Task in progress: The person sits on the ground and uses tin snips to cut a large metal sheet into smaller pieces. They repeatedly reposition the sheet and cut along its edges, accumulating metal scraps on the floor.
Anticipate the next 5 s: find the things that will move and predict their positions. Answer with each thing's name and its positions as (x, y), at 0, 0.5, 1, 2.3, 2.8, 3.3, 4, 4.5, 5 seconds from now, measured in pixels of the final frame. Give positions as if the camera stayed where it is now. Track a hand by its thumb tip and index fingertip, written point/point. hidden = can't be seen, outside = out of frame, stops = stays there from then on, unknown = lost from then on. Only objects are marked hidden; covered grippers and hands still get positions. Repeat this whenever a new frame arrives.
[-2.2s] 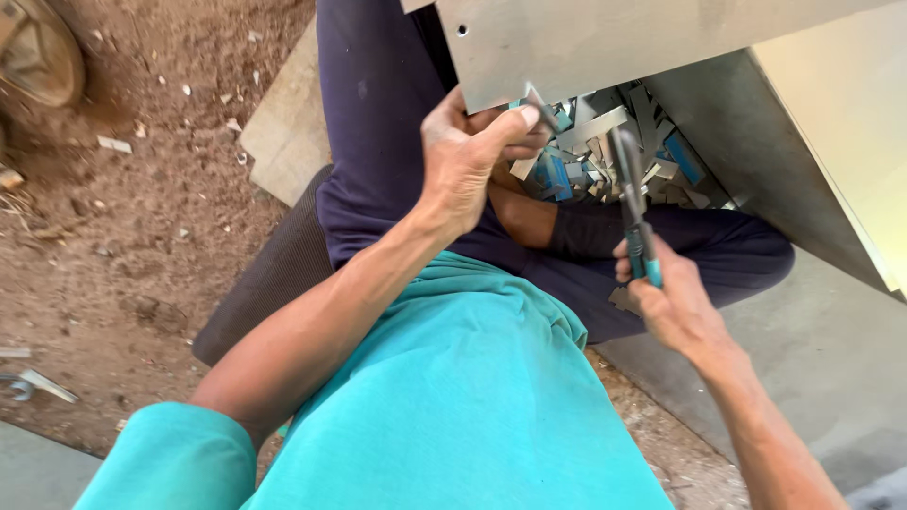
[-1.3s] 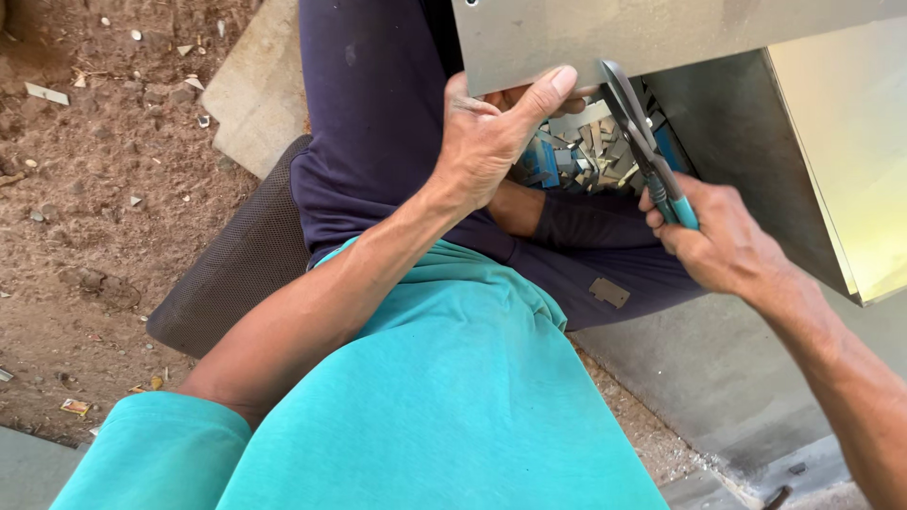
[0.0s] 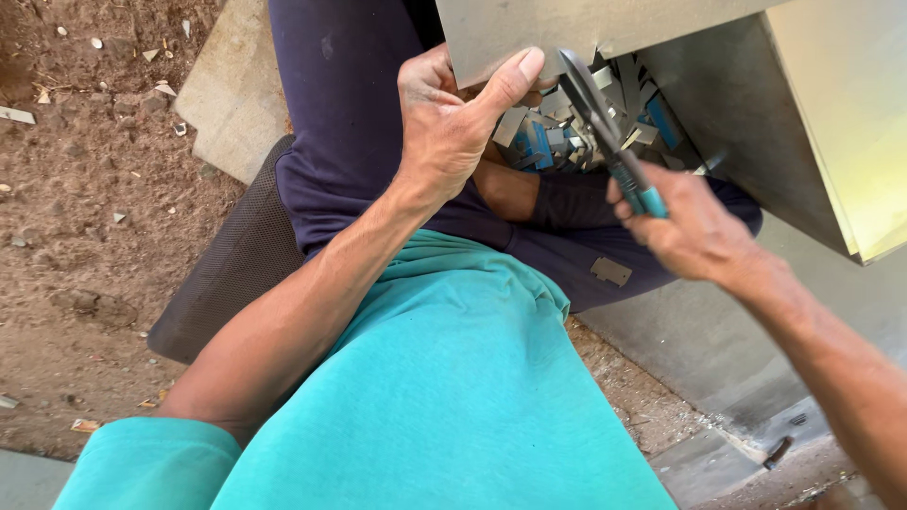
tin snips with teal handles: (609, 139) (560, 162) (560, 171) (564, 323) stops
large metal sheet: (581, 28) (579, 35) (588, 35) outside outside hidden hidden hidden hidden
large metal sheet: (850, 106) (850, 106) (850, 106) (850, 106) (850, 106) (850, 106) outside outside outside
small dark notched metal template: (611, 269) (611, 269) (611, 269) (611, 269) (611, 269) (611, 269) (611, 269) (611, 269) (578, 285)
left hand: (531, 71)/(532, 63) (533, 73)/(535, 73) (483, 78)/(487, 63) (578, 203)/(592, 163) (685, 13)/(664, 48) (852, 219)/(791, 193) (778, 142)/(743, 135) (903, 236)/outside (704, 208)/(794, 263)
right hand: (642, 228)/(624, 207) (545, 270)/(528, 237) (563, 265)/(541, 232) (601, 297)/(620, 255) (901, 303)/(882, 300) outside (898, 303)/outside (904, 366)/(905, 351) (610, 325)/(627, 304)

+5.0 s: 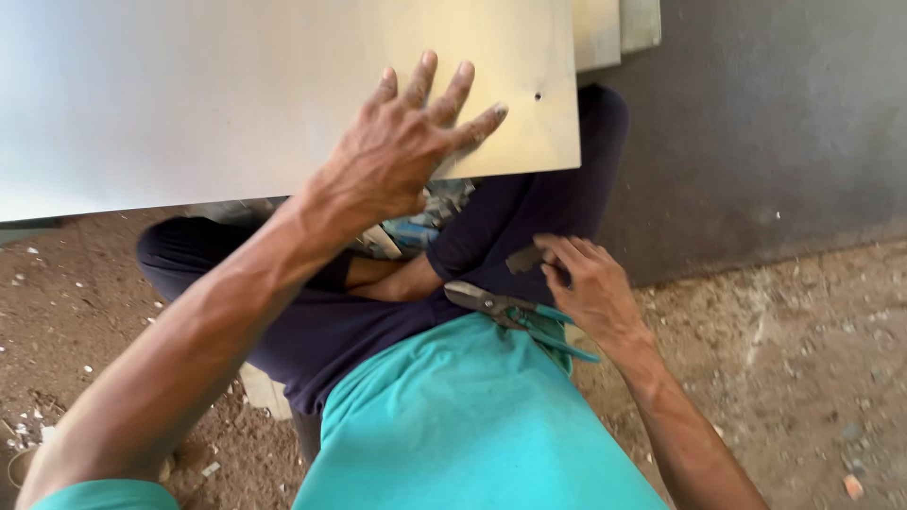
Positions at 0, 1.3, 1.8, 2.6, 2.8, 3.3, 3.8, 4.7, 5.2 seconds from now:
tin snips with teal handles: (513, 312) (513, 312) (513, 312) (513, 312) (513, 312) (511, 303) (449, 274) (445, 248) (507, 269)
large metal sheet: (283, 92) (332, 121) (339, 130) (331, 132) (314, 135) (397, 114) (267, 217) (289, 222) (328, 186)
small dark notched metal template: (524, 259) (668, 207) (610, 184) (570, 224) (561, 233) (541, 235) stops
left hand: (424, 171)/(511, 107) (467, 168)/(547, 127) (466, 170)/(547, 126) (475, 171)/(542, 130) (454, 192)/(534, 136) (401, 176)/(398, 158) (324, 314)/(322, 279) (316, 290)/(321, 267) (425, 199)/(449, 195)
right hand: (547, 266)/(538, 239) (672, 195)/(663, 184) (605, 203)/(616, 187) (567, 162)/(572, 152) (574, 231)/(575, 217) (562, 329)/(564, 316) (532, 325)/(510, 305) (526, 272)/(530, 268) (502, 357)/(484, 321)

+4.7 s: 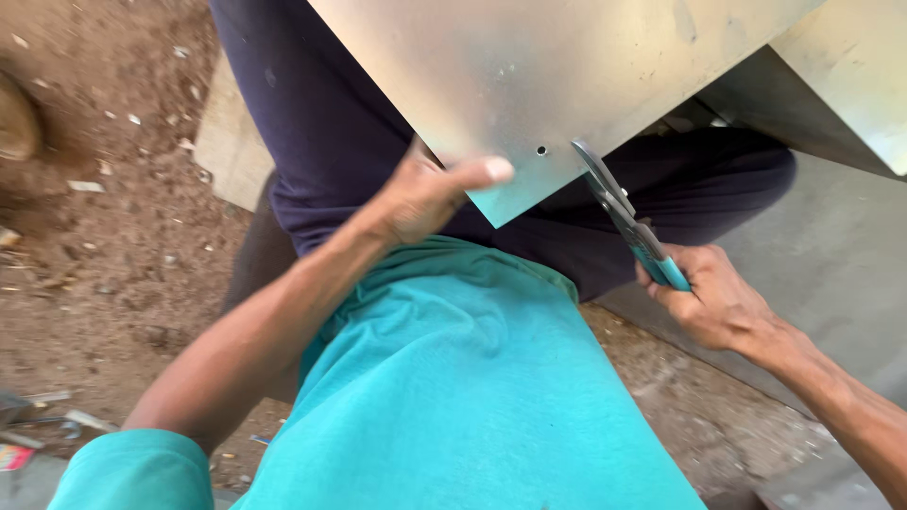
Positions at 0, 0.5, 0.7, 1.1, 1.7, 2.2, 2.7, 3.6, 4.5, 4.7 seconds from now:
tin snips with teal handles: (626, 220) (646, 274) (656, 280) (643, 256) (656, 245) (682, 229) (705, 244) (676, 265) (726, 270) (753, 237)
large metal sheet: (546, 71) (622, 70) (649, 79) (642, 79) (615, 65) (631, 59) outside outside outside outside
blue-backed metal strip: hidden hidden hidden hidden hidden hidden (815, 195) (793, 115) (549, 209) (549, 209)
left hand: (497, 167)/(497, 136) (682, 172)/(674, 174) (724, 189)/(711, 184) (719, 190)/(697, 180) (683, 188)/(664, 183) (672, 200)/(654, 209) (704, 286)/(718, 270) (830, 128)/(817, 137) (784, 151)/(771, 151) (845, 161)/(836, 156)
right hand: (659, 289)/(653, 283) (576, 340)/(572, 294) (578, 317)/(570, 289) (572, 286)/(571, 269) (583, 289)/(577, 283) (594, 279)/(584, 269) (634, 317)/(628, 308) (607, 314)/(600, 307) (630, 307)/(621, 287) (650, 278)/(646, 234)

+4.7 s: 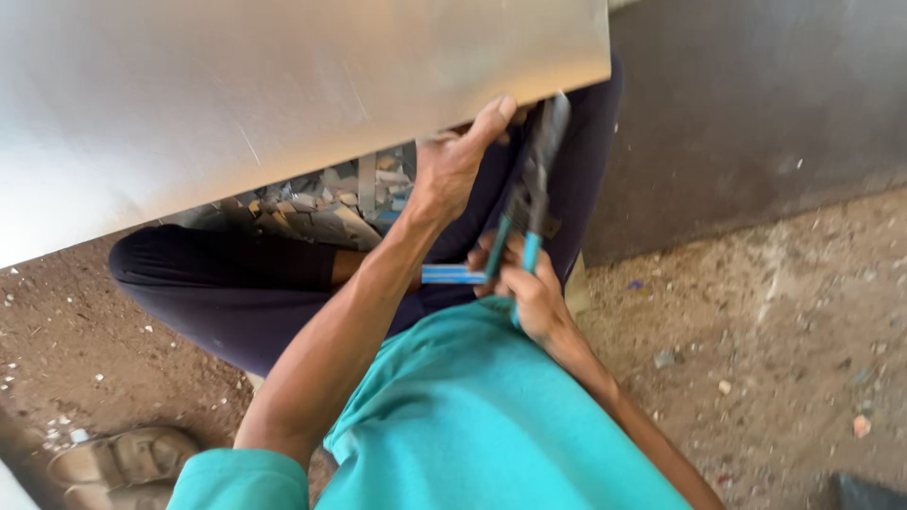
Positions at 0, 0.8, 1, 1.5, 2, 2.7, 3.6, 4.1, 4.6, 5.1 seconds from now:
tin snips with teal handles: (531, 191) (531, 177) (540, 270) (433, 235) (419, 232) (500, 240) (508, 203) (507, 215) (531, 205) (493, 198)
large metal sheet: (283, 85) (305, 107) (358, 145) (262, 197) (263, 195) (290, 183) (287, 134) (254, 161) (263, 156) (281, 144)
left hand: (509, 104)/(516, 98) (512, 91)/(520, 87) (377, 190)/(386, 187) (308, 272)/(266, 231) (308, 278)/(272, 232) (317, 277)/(316, 241) (458, 130)/(475, 122) (398, 159)/(425, 156) (404, 153)/(425, 151) (451, 135)/(460, 124)
right hand: (504, 277)/(483, 245) (495, 273)/(478, 251) (557, 330)/(543, 306) (494, 275)/(462, 259) (467, 263)/(470, 261) (547, 298)/(534, 289) (491, 283)/(484, 279) (531, 297)/(516, 276) (558, 273)/(556, 270) (458, 293)/(450, 274)

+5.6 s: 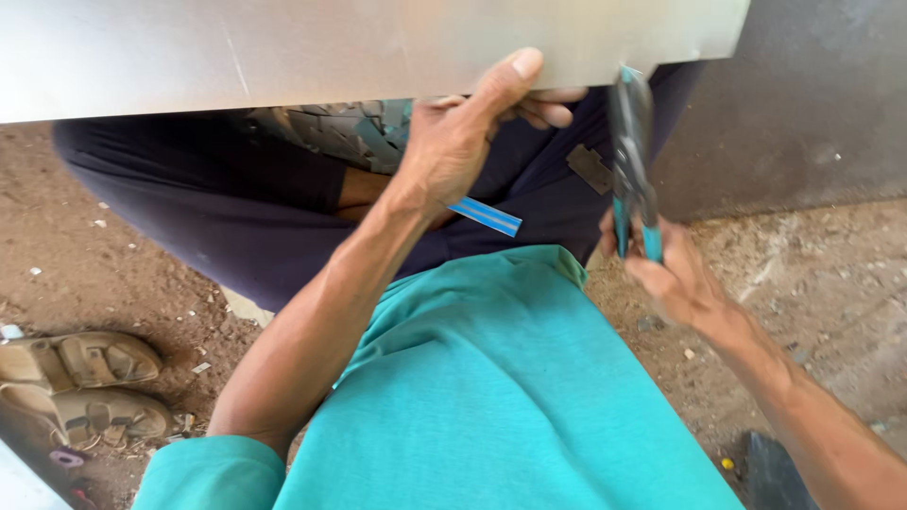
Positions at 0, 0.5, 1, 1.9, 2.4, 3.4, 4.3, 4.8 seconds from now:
tin snips with teal handles: (632, 167) (606, 169) (622, 154) (594, 177) (579, 199) (594, 208) (596, 198) (601, 195)
large metal sheet: (354, 50) (344, 41) (351, 46) (323, 23) (280, 29) (304, 18) stops
left hand: (517, 69)/(548, 78) (518, 59)/(541, 62) (524, 76)/(537, 70) (563, 81)/(561, 71) (576, 111)/(564, 102) (567, 175)/(571, 140) (575, 172)/(575, 80) (539, 172)/(566, 106)
right hand: (635, 268)/(616, 239) (633, 263)/(609, 236) (651, 240)/(646, 239) (586, 255)/(590, 245) (562, 283)/(558, 273) (580, 283)/(567, 274) (583, 276)/(566, 269) (585, 274)/(567, 266)

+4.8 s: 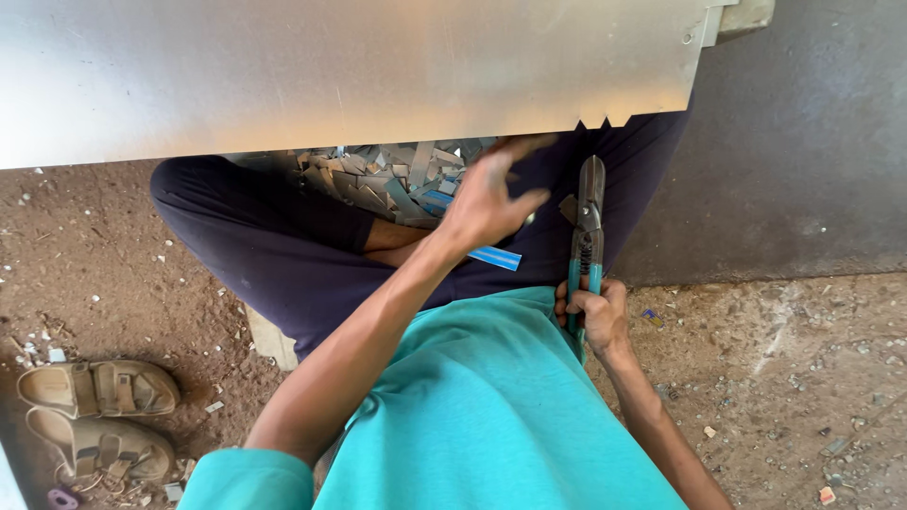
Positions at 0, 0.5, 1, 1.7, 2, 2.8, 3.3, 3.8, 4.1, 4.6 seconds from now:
tin snips with teal handles: (588, 229) (588, 241) (508, 216) (503, 167) (490, 163) (539, 145) (512, 217) (479, 210) (427, 220) (379, 193)
large metal sheet: (340, 71) (340, 71) (319, 91) (332, 96) (317, 92) (313, 98) (297, 90) (257, 133) (258, 147) (262, 150)
left hand: (525, 201)/(546, 146) (420, 199)/(406, 160) (340, 124)/(357, 124) (359, 122)/(391, 124) (378, 109)/(398, 108) (448, 80)/(459, 80) (380, 166)/(377, 126) (207, 233)/(214, 222) (242, 211)/(263, 193) (252, 214)/(269, 198)
right hand: (574, 302)/(559, 295) (582, 302)/(568, 296) (526, 281)/(517, 260) (540, 227)/(533, 221) (500, 236)/(493, 224) (564, 217)/(570, 222) (510, 269)/(498, 248) (477, 292)/(465, 272) (466, 269)/(450, 250) (427, 234)/(417, 228)

